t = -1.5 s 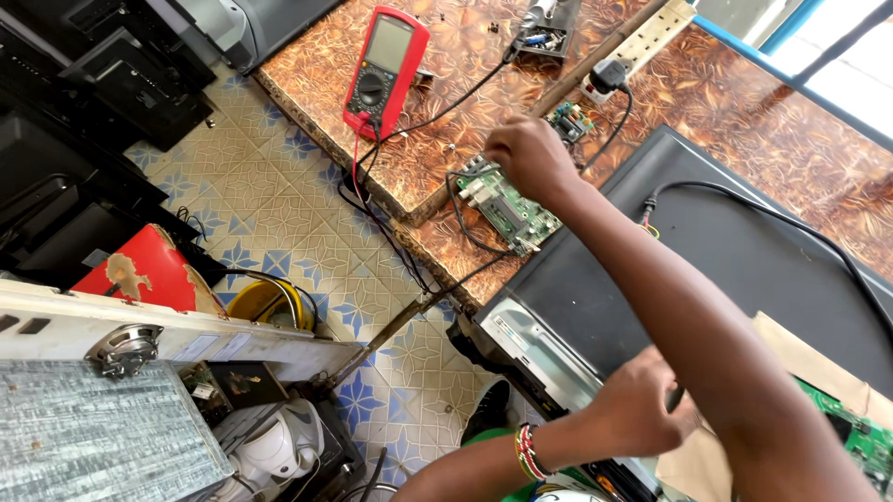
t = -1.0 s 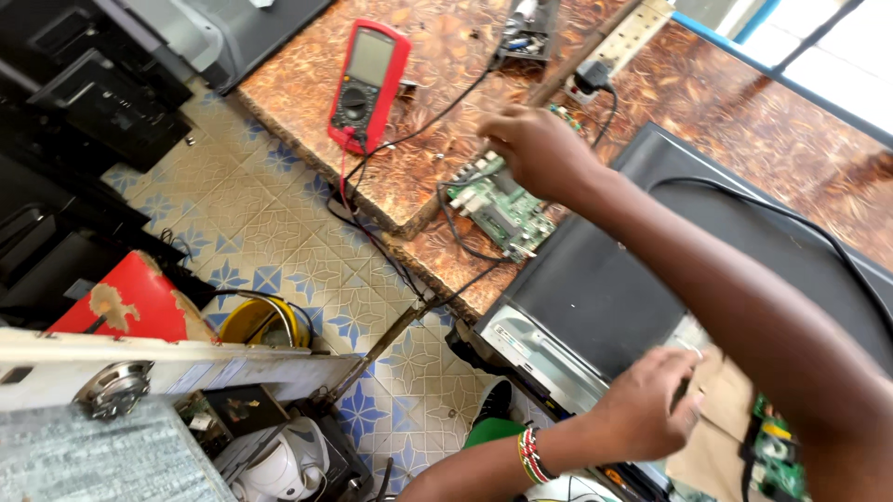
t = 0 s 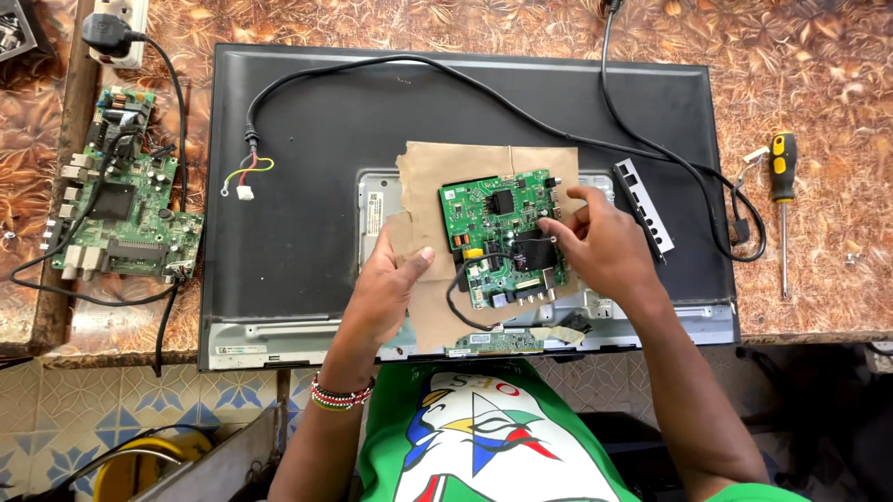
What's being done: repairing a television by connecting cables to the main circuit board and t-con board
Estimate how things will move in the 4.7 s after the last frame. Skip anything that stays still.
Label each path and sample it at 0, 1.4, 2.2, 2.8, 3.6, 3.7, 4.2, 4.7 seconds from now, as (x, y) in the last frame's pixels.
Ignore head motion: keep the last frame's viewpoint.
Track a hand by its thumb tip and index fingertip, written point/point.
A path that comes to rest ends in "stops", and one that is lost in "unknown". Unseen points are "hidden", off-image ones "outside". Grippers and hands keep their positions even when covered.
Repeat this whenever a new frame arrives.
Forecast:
green TV main circuit board: (504, 240) (555, 255) (578, 250) (565, 254) (523, 251) (522, 251) (521, 250) (530, 245)
brown paper envelopes: (481, 237) (144, 248) (123, 274) (392, 245) (443, 245) (443, 242) (448, 247) (451, 237)
left hand: (429, 246)/(422, 218) (27, 331)/(2, 300) (36, 366)/(37, 374) (327, 238)/(343, 232) (372, 218)/(370, 225) (389, 222)/(367, 221) (438, 280)/(357, 167) (452, 307)/(430, 198)
right hand: (541, 226)/(569, 196) (594, 256)/(586, 244) (595, 246)/(593, 243) (595, 246)/(587, 236) (589, 241)/(571, 229) (586, 241)/(571, 230) (587, 235)/(568, 225) (590, 232)/(572, 226)

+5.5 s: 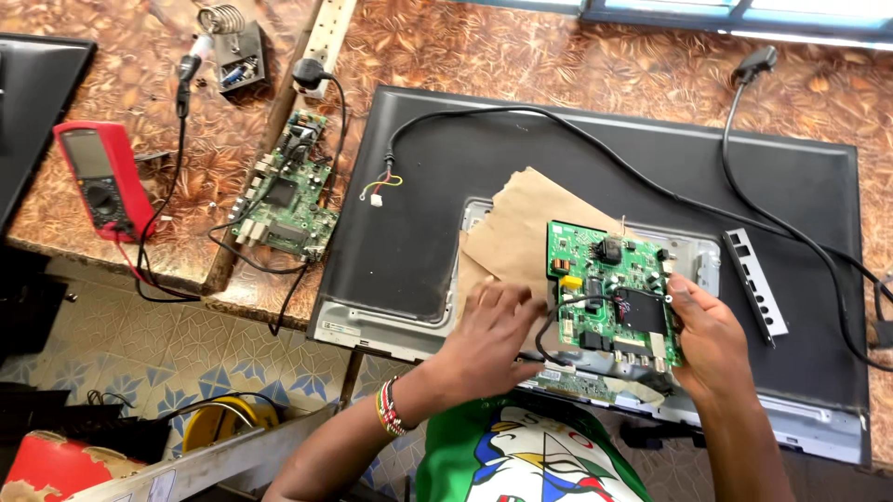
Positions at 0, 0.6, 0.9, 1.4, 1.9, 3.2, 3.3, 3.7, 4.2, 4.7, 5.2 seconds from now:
green TV main circuit board: (611, 296) (608, 290) (608, 288) (607, 285) (608, 283) (596, 287) (599, 285) (601, 275) (604, 265) stops
brown paper envelopes: (523, 258) (549, 258) (567, 259) (555, 275) (576, 282) (583, 259) (605, 247) stops
left hand: (544, 369)/(544, 310) (522, 342)/(535, 334) (551, 363)/(559, 349) (548, 267)/(518, 177) (546, 217)/(533, 196) (509, 303)/(516, 256) (517, 292)/(528, 260) (607, 305)/(608, 279) (603, 302)/(603, 296) (598, 300)/(607, 297) (596, 297)/(602, 291)
right hand: (676, 282)/(661, 270) (680, 279)/(664, 269) (680, 275)/(661, 269) (678, 273)/(660, 270) (676, 270)/(656, 267) (661, 283)/(671, 267) (649, 297)/(654, 275) (621, 296)/(623, 272) (607, 311)/(604, 308) (612, 300)/(611, 291) (603, 302)/(601, 294)

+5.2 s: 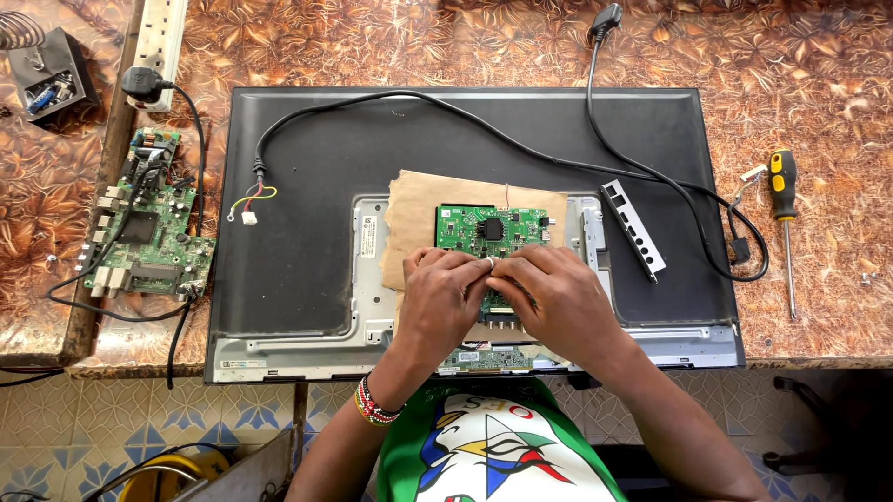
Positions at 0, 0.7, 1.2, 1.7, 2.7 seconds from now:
green TV main circuit board: (493, 243) (493, 263) stops
brown paper envelopes: (467, 234) (467, 234) (470, 254) stops
left hand: (491, 275)/(497, 267) (437, 257)/(442, 244) (411, 255)/(382, 229) (407, 264)/(383, 238) (407, 273)/(376, 241)
right hand: (492, 281)/(490, 273) (523, 292)/(525, 259) (514, 308)/(520, 262) (556, 290)/(563, 271) (524, 349)/(517, 305)

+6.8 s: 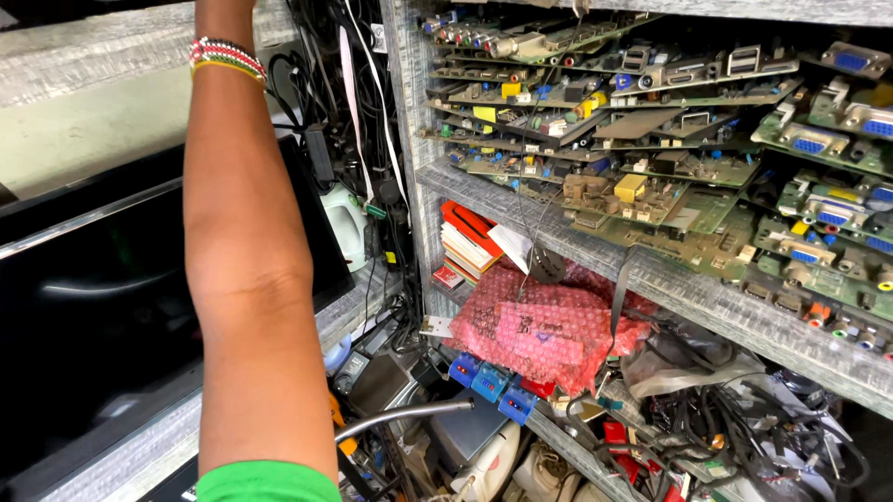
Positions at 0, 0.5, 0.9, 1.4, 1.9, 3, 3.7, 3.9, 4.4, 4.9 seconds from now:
white flat ribbon cable: (356, 105) (451, 313) outside hidden hidden hidden hidden hidden hidden hidden

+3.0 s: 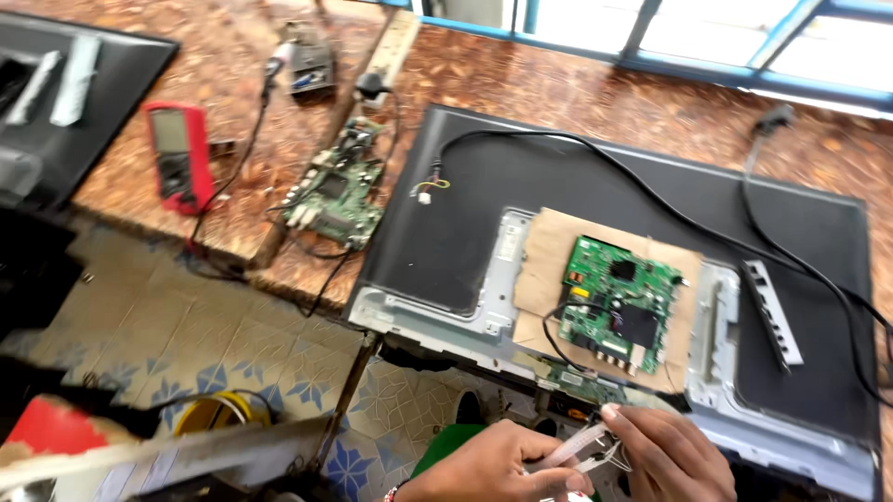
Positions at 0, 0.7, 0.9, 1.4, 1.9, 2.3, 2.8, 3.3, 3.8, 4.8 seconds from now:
white flat ribbon cable: (575, 448) (570, 483) (569, 483) (662, 442) (681, 437) (680, 430) (677, 428) (677, 427) (676, 428) (695, 450)
left hand: (582, 473)/(574, 492) (567, 500)/(550, 486) outside/(604, 459) outside outside outside outside outside outside outside
right hand: (621, 439)/(601, 414) (610, 478)/(602, 468) (601, 454)/(590, 438) (637, 349)/(637, 336) (618, 349)/(618, 337) (616, 345)/(613, 340) (615, 345)/(613, 341) (615, 346)/(612, 341) (616, 347)/(612, 342) (630, 363)/(647, 336)

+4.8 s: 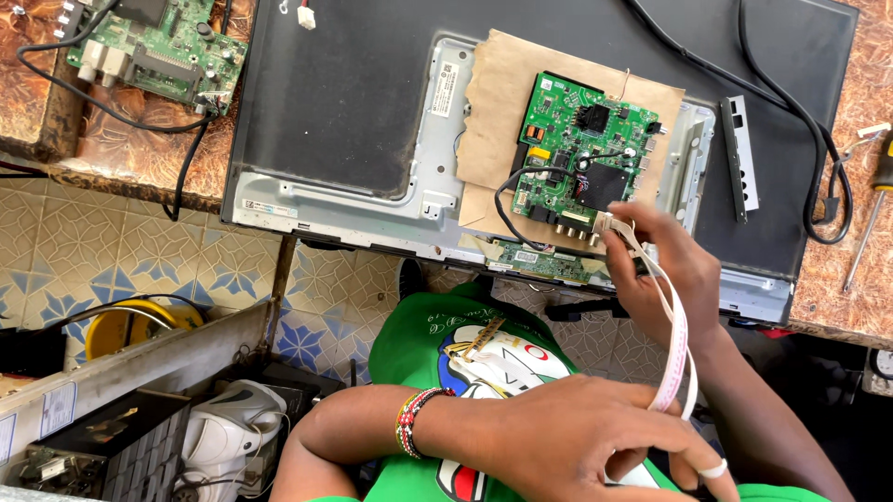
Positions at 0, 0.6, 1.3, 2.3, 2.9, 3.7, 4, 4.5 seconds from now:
white flat ribbon cable: (679, 342) (626, 317) (621, 315) (626, 301) (630, 304) (628, 301) (624, 297) (597, 276)
left hand: outside/(725, 485) (672, 446)/(694, 440) (664, 440)/(686, 434) (669, 410)/(687, 410) (668, 423)/(689, 419) (664, 417)/(683, 418) (661, 414)/(682, 414) (626, 355)/(661, 365)
right hand: (599, 240)/(623, 205) (585, 223)/(579, 210) (582, 220)/(573, 209) (592, 227)/(573, 220) (589, 240)/(589, 215) (575, 230)/(585, 213) (576, 222)/(574, 214) (604, 235)/(592, 205)

